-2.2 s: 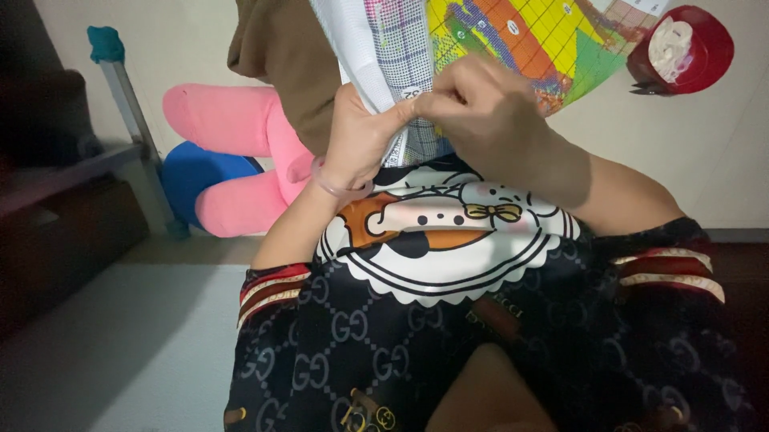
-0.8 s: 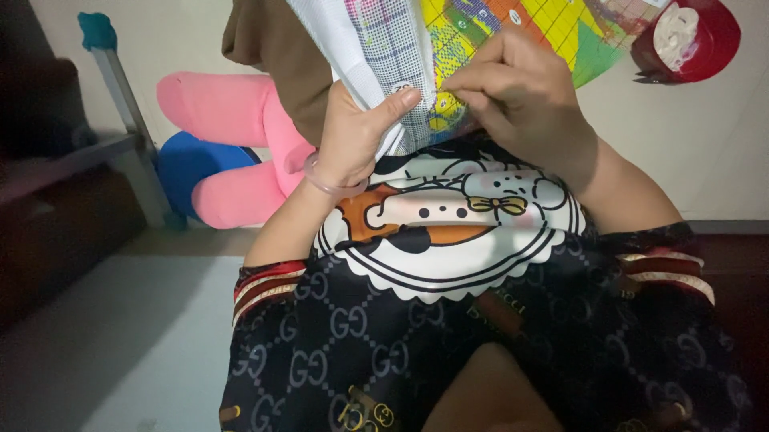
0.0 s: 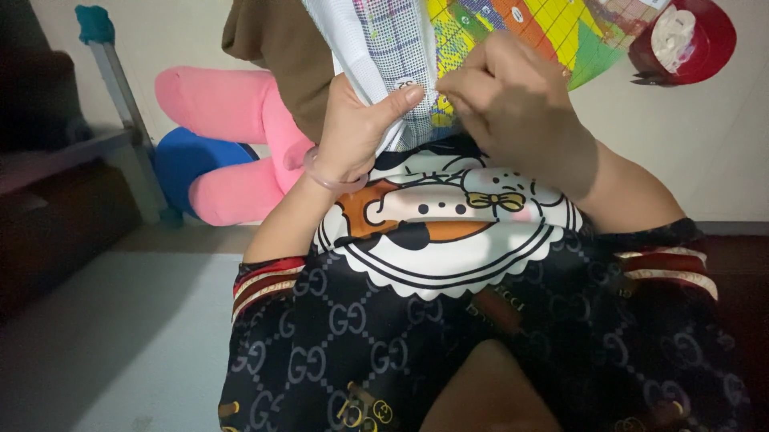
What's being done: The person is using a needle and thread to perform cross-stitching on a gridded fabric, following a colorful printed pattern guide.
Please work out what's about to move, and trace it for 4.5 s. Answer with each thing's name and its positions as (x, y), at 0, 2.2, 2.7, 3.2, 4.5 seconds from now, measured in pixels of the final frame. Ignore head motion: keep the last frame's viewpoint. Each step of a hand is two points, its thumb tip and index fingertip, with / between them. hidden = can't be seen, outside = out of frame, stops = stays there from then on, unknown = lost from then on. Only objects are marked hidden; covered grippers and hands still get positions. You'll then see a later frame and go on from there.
colorful gridded cross-stitch fabric: (469, 34) (477, 35) (468, 11) (478, 16) (476, 12)
needle with white thread: (435, 90) hidden (434, 58) hidden (438, 58)
left hand: (420, 90)/(414, 61) (417, 65)/(410, 27) (421, 65)/(415, 29) (429, 64)/(423, 49) (419, 60)/(415, 34)

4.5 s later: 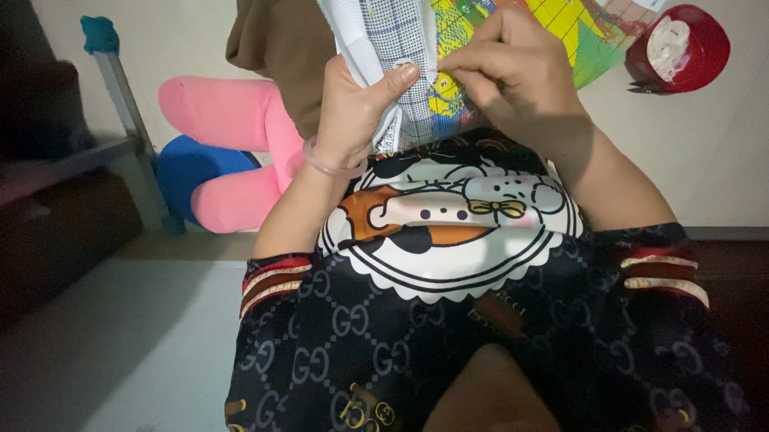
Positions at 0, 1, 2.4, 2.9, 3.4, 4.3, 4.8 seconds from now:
needle with white thread: (435, 70) (436, 71) (438, 78) (437, 80) (441, 80) (449, 80) (438, 80)
left hand: (417, 72)/(412, 47) (423, 73)/(419, 46) (424, 80)/(419, 52) (426, 78)/(422, 50) (428, 81)/(421, 69) (420, 79)/(415, 59) (421, 82)/(418, 57)
right hand: (455, 64)/(443, 61) (460, 57)/(443, 63) (457, 65)/(444, 69) (457, 63)/(443, 68) (443, 75)/(443, 84) (456, 78)/(456, 84) (455, 74)/(445, 74)

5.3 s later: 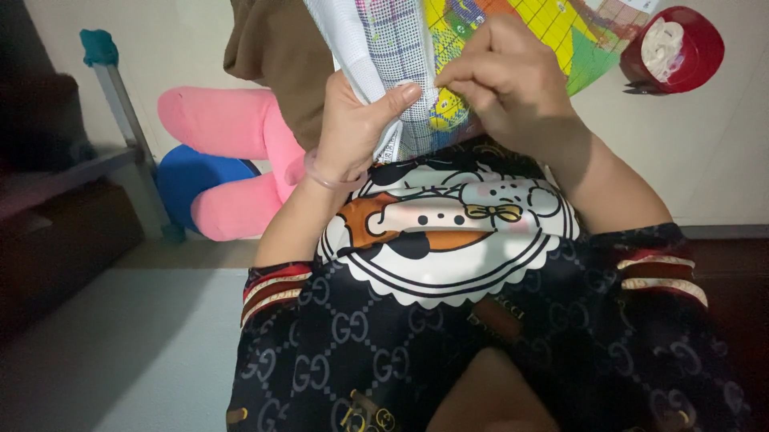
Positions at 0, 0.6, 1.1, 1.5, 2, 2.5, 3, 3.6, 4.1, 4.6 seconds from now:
needle with white thread: (435, 84) (433, 87) (464, 88) (503, 90) (429, 82) (486, 84) (452, 249) (430, 78) stops
left hand: (420, 89)/(413, 67) (420, 89)/(414, 63) (420, 89)/(413, 77) (416, 84)/(408, 62) (413, 84)/(409, 58) (411, 81)/(405, 59) (411, 73)/(404, 52) (416, 79)/(410, 57) stops
right hand: (448, 75)/(440, 76) (447, 75)/(438, 76) (432, 85)/(425, 91) (616, 95)/(563, 99) (446, 78)/(438, 73) (505, 84)/(493, 98) (468, 234)/(491, 236) (448, 73)/(438, 66) stops

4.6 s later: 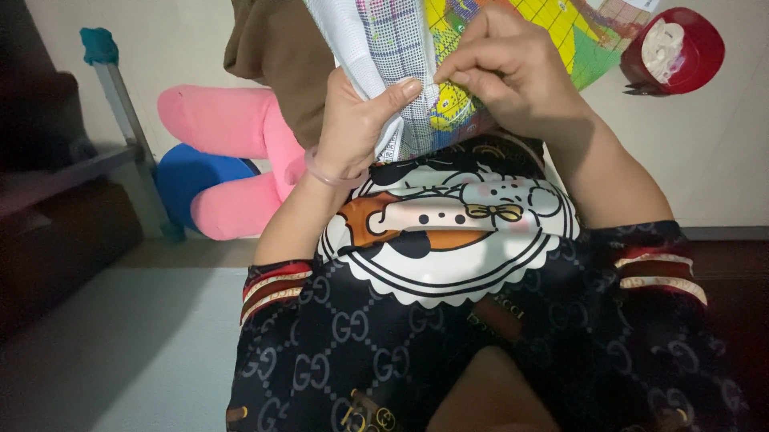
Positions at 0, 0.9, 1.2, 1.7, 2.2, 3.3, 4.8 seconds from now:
right hand: (452, 69)/(438, 72) (514, 37)/(483, 38) (561, 20)/(543, 17) (452, 66)/(440, 60) (448, 67)/(440, 67) (431, 91)/(437, 77) (465, 79)/(453, 79)

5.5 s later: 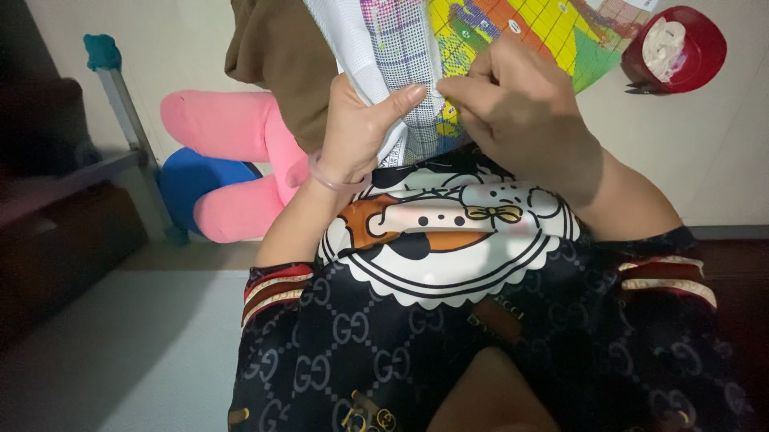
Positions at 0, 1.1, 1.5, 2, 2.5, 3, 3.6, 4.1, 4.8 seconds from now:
colorful gridded cross-stitch fabric: (469, 42) (470, 32) (474, 27) (470, 17) (493, 46) (505, 44) (476, 45) stops
needle with white thread: (437, 89) (439, 84) (431, 82) (420, 80) (568, 92) (500, 87) (445, 83) (436, 83) (440, 88)
left hand: (423, 90)/(419, 65) (427, 84)/(423, 56) (424, 74)/(413, 69) (404, 70)/(399, 53) (409, 76)/(402, 57) (414, 78)/(407, 50) (418, 85)/(408, 62) (420, 86)/(412, 65) (426, 91)/(419, 68)
right hand: (461, 85)/(447, 83) (450, 71)/(447, 74) (439, 66)/(433, 76) (434, 71)/(428, 71) (697, 99)/(634, 99) (435, 120)/(433, 126) (464, 68)/(452, 70) (454, 83)/(445, 73) (457, 80)/(453, 80)

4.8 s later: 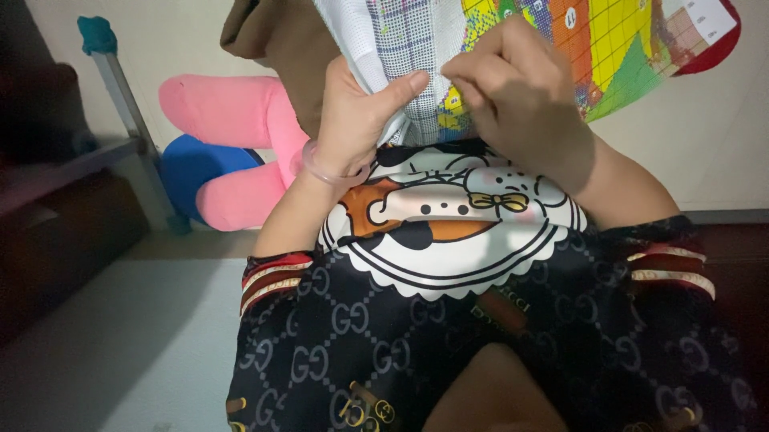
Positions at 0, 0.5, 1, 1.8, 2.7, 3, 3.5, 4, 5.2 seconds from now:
colorful gridded cross-stitch fabric: (483, 30) (474, 29) (472, 28) (485, 52) (477, 31) (474, 23) (474, 23) (489, 22) (484, 26)

